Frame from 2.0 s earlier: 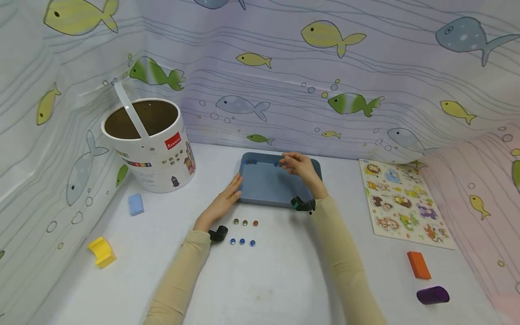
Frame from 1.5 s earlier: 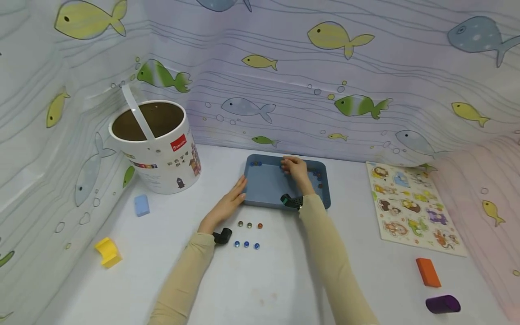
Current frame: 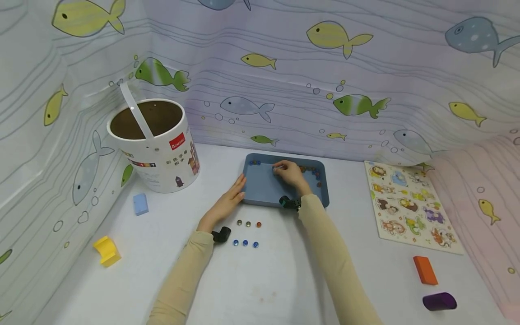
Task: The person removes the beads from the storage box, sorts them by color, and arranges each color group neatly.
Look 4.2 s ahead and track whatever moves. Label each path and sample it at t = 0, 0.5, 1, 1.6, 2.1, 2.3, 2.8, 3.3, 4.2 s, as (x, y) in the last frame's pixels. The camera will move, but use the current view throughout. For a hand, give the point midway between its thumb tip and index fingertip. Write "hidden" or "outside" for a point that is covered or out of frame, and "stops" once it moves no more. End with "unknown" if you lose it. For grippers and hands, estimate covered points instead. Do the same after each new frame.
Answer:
blue glass bead: (275, 172) (274, 172) (269, 208) (267, 244) stops
right hand: (269, 168) (269, 173) (265, 212) (261, 247) (263, 237) (271, 223) (278, 188) (275, 162) (276, 164)

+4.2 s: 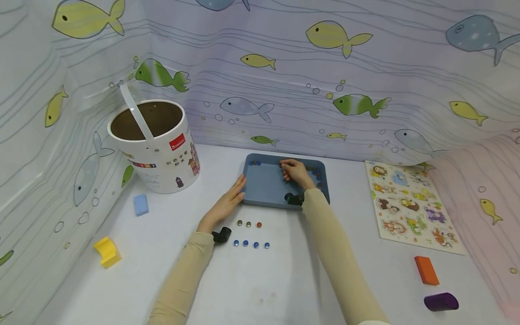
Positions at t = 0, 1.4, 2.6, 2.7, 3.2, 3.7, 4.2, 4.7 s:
amber glass bead: hidden (287, 167) (269, 221) (268, 223) stops
right hand: (277, 164) (280, 171) (264, 223) (262, 225) (260, 229) (284, 192) (296, 180) (297, 164)

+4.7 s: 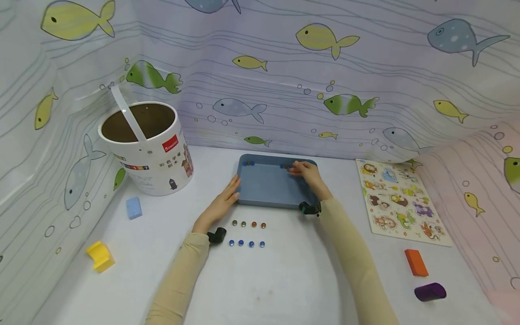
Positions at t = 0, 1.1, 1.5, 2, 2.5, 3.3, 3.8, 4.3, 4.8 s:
amber glass bead: hidden hidden hidden (281, 171) (289, 168) (283, 207) (273, 226) stops
right hand: (290, 164) (281, 162) (276, 169) (276, 171) (284, 174) (279, 208) (266, 229) (264, 227) (284, 183)

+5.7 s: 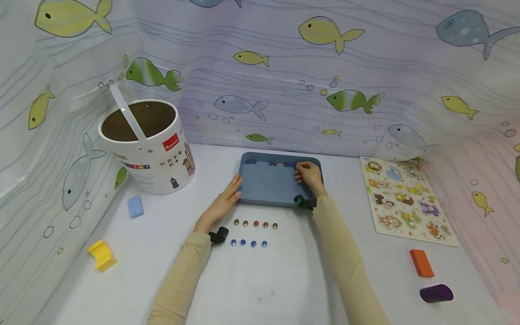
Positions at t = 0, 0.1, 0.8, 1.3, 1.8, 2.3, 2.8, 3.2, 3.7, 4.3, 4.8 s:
amber glass bead: hidden hidden (295, 172) (285, 169) (284, 195) (283, 221) (284, 226) stops
right hand: (293, 165) (291, 166) (290, 170) (280, 169) (279, 197) (280, 224) (277, 228) (277, 229) (286, 207) (285, 161) (283, 163)

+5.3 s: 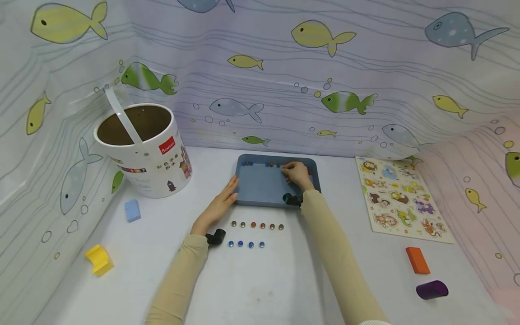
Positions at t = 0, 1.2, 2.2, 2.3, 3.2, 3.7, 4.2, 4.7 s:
blue glass bead: (283, 169) (272, 241) stops
right hand: (278, 170) (267, 244) (268, 241) (271, 235) (280, 162) (275, 163) (274, 169) (277, 171)

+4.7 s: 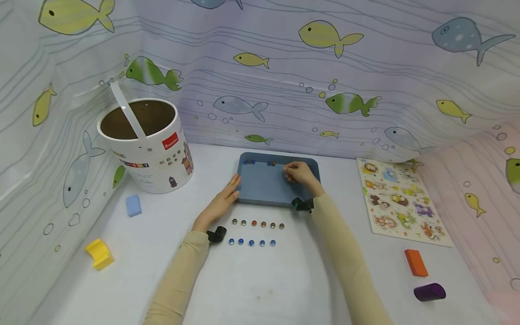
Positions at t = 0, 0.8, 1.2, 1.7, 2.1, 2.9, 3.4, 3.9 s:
amber glass bead: (284, 169) (292, 199) (290, 220) (290, 225) stops
right hand: (280, 170) (288, 200) (287, 222) (284, 226) (284, 225) (293, 172) (289, 162) (288, 163)

